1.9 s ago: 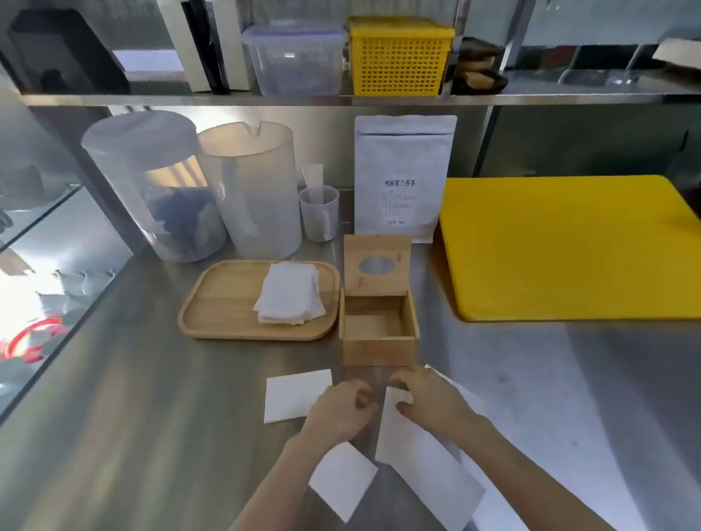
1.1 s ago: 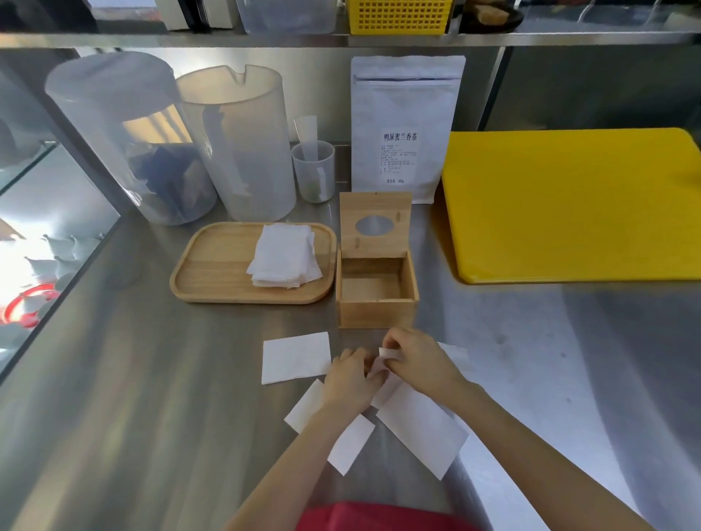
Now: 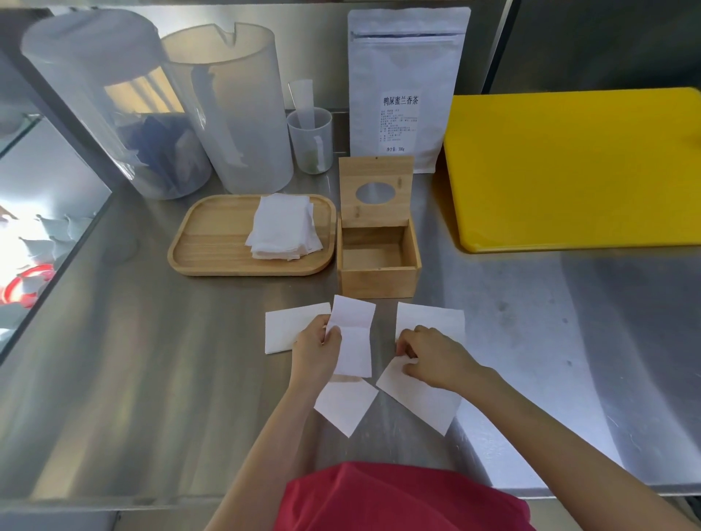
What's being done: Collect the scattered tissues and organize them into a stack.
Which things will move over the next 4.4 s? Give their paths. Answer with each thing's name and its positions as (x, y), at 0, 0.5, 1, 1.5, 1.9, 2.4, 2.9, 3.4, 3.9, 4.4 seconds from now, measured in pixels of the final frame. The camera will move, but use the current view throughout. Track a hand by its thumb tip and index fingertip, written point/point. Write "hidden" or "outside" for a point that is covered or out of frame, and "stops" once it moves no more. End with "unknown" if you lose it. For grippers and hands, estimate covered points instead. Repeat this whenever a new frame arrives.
white folded tissue: (353, 335) (338, 340) hidden hidden hidden hidden hidden hidden hidden hidden
white folded tissue: (421, 392) (396, 354) (370, 348) (369, 349) (324, 345) (284, 345) (290, 345) hidden hidden hidden
white folded tissue: (343, 399) (343, 399) (343, 399) (343, 399) (343, 399) (331, 394) (365, 352) (342, 342) (345, 345) (304, 353)
left hand: (330, 326)/(342, 327) (316, 335)/(328, 339) (346, 334)/(363, 332) (353, 338)/(361, 333) (308, 341)/(319, 329) (270, 341)/(281, 332) (276, 343)/(283, 331) (317, 337)/(332, 325) (325, 338)/(336, 323) (287, 349)/(298, 338)
right hand: (402, 357)/(398, 348) (393, 325)/(393, 321) (371, 316)/(379, 299) (366, 316)/(378, 298) (362, 328)/(360, 323) (339, 377)/(343, 364) (366, 345)/(363, 332) (346, 331)/(345, 316) (345, 335)/(349, 322) (336, 309)/(331, 310)

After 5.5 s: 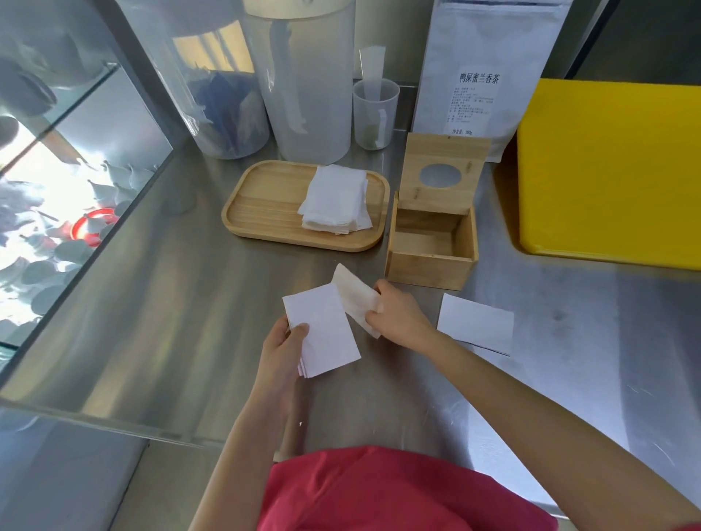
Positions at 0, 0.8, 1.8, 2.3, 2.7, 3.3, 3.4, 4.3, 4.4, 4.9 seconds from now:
white folded tissue: (357, 299) (369, 319) (379, 332) (379, 333) (378, 335) hidden hidden hidden hidden hidden
white folded tissue: (475, 324) (475, 324) (475, 324) (470, 323) (457, 321) (394, 331) (393, 333) (379, 320) (383, 314) (387, 311)
left hand: (305, 326)/(315, 319) (334, 317)/(346, 304) (363, 324)/(376, 318) (362, 324)/(374, 317) (362, 325)/(376, 317) (366, 318)/(381, 317) (365, 316)/(382, 315) (368, 315)/(376, 303) (372, 312)/(382, 299) (377, 306)/(381, 294)
right hand: (368, 312)/(370, 298) (375, 323)/(374, 311) (434, 310)/(435, 305) (463, 317)/(474, 297) (447, 304)/(452, 301) (388, 313)/(390, 306) (386, 315)/(390, 311) (401, 321)/(401, 312) (397, 322)/(395, 312) (407, 328)/(410, 317)

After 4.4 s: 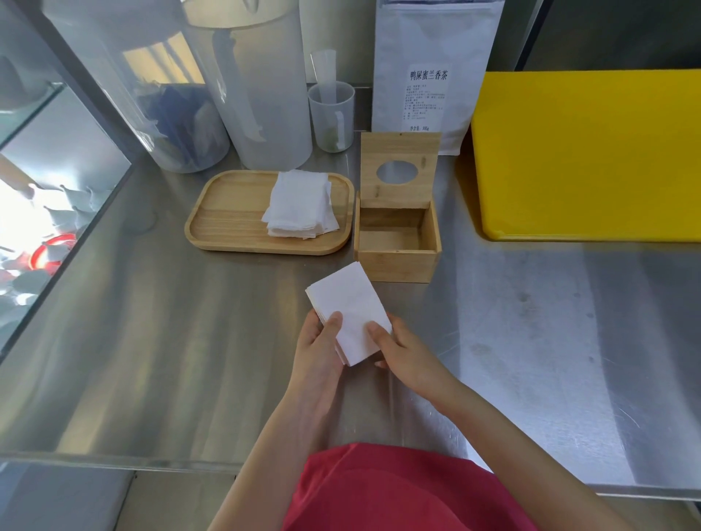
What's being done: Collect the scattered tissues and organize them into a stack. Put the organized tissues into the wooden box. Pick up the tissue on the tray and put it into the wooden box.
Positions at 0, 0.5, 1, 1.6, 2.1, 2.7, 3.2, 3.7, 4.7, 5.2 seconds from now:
white folded tissue: (350, 313) (354, 310) (375, 312) (393, 258) (396, 225) (396, 238) (395, 241) (388, 238) stops
left hand: (342, 313)/(350, 298) (345, 306)/(349, 293) (346, 308)/(349, 300) (358, 251)/(355, 246) (369, 213)/(364, 204) (368, 226)/(371, 215) (371, 230)/(368, 222) (359, 198)/(362, 201) (286, 184)/(273, 196) (301, 186)/(297, 205)
right hand: (367, 319)/(367, 310) (377, 324)/(379, 313) (404, 304)/(404, 291) (422, 246)/(427, 234) (421, 219)/(425, 213) (421, 226)/(414, 226) (416, 230)/(414, 232) (394, 206)/(387, 201) (304, 186)/(325, 196) (310, 193)/(329, 202)

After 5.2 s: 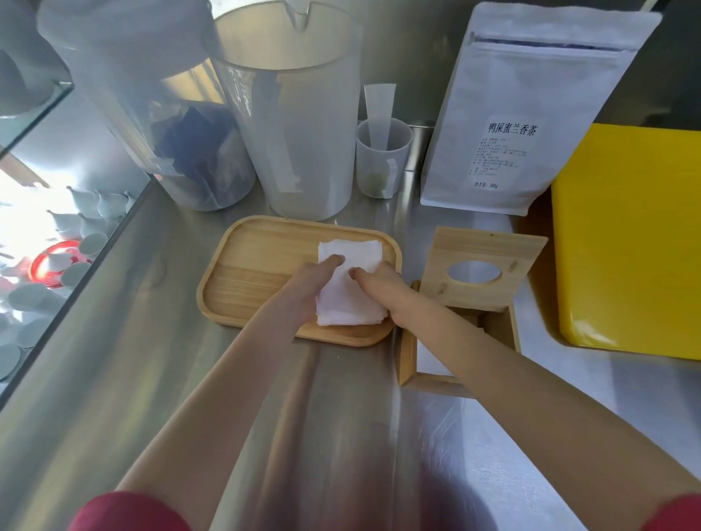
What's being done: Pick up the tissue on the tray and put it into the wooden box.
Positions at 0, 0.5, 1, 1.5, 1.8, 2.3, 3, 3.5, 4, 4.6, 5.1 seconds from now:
stack of soft white tissues: (350, 282) (339, 278) (338, 290) (377, 360) (403, 389) (429, 400) (492, 430) (506, 452) (481, 423) (478, 331) (471, 333)
left hand: (342, 257)/(331, 270) (335, 269)/(338, 274) (333, 279)/(344, 275) (375, 351)/(381, 328) (405, 377)/(399, 346) (424, 386)/(404, 348) (461, 415)/(434, 355) (513, 446)/(464, 362) (463, 409)/(440, 359) (454, 322)/(441, 309) (449, 326)/(425, 310)
right hand: (351, 265)/(370, 268) (341, 268)/(361, 264) (342, 278)/(363, 261) (380, 347)/(400, 312) (415, 365)/(418, 331) (488, 433)/(449, 386) (513, 430)/(498, 376) (511, 413)/(524, 405) (526, 399)/(519, 404) (515, 313)/(513, 315) (506, 319)/(509, 326)

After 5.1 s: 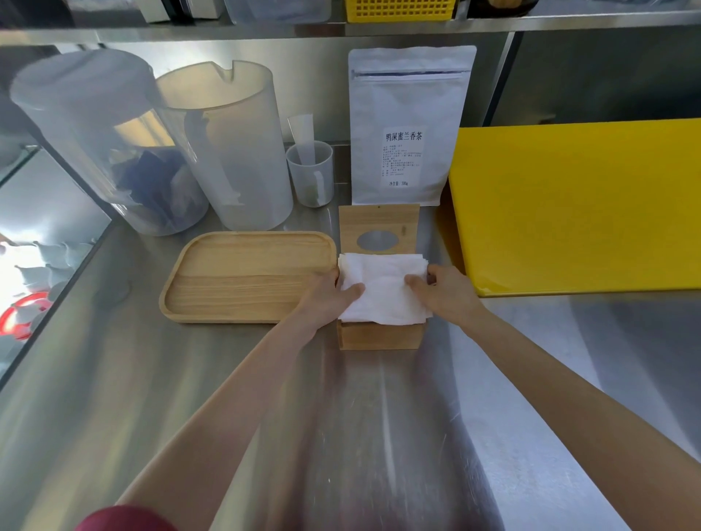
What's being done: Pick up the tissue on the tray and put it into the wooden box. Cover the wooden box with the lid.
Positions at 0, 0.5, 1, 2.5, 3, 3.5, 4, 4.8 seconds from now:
wooden box lid with oval hole: (378, 238) (378, 238) (378, 238) (378, 238) (378, 238) (378, 238) (378, 251) (378, 288)
left hand: (363, 283)/(349, 279) (362, 296)/(336, 273) (364, 291)/(368, 268) (352, 309)/(347, 282) (360, 304)/(358, 274) (345, 222)/(332, 197) (345, 238)/(345, 233) (344, 325)/(354, 304)
right hand: (407, 272)/(415, 281) (402, 280)/(418, 266) (405, 287)/(407, 261) (404, 303)/(393, 289) (396, 277)/(390, 266) (420, 219)/(415, 189) (418, 235)/(410, 226) (418, 326)/(402, 308)

